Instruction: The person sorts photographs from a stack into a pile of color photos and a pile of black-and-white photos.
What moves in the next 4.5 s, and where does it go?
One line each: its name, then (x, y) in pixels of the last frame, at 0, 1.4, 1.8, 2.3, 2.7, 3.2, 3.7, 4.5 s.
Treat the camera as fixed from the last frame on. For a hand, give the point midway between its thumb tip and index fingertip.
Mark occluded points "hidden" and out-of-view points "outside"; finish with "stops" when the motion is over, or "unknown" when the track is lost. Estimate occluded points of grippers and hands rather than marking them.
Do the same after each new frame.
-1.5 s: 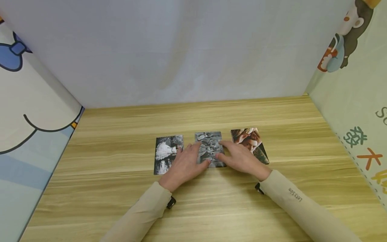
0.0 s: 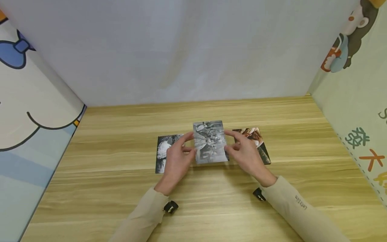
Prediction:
black-and-white group photograph: (210, 142) (192, 140) (186, 141) (178, 142) (173, 143) (171, 145) (170, 147) (171, 150)
left hand: (192, 140) (174, 140) (168, 142) (162, 143) (158, 142) (156, 144) stops
right hand: (220, 138) (204, 138) (198, 139) (190, 140) (185, 140) (183, 141) (182, 142) (181, 144)

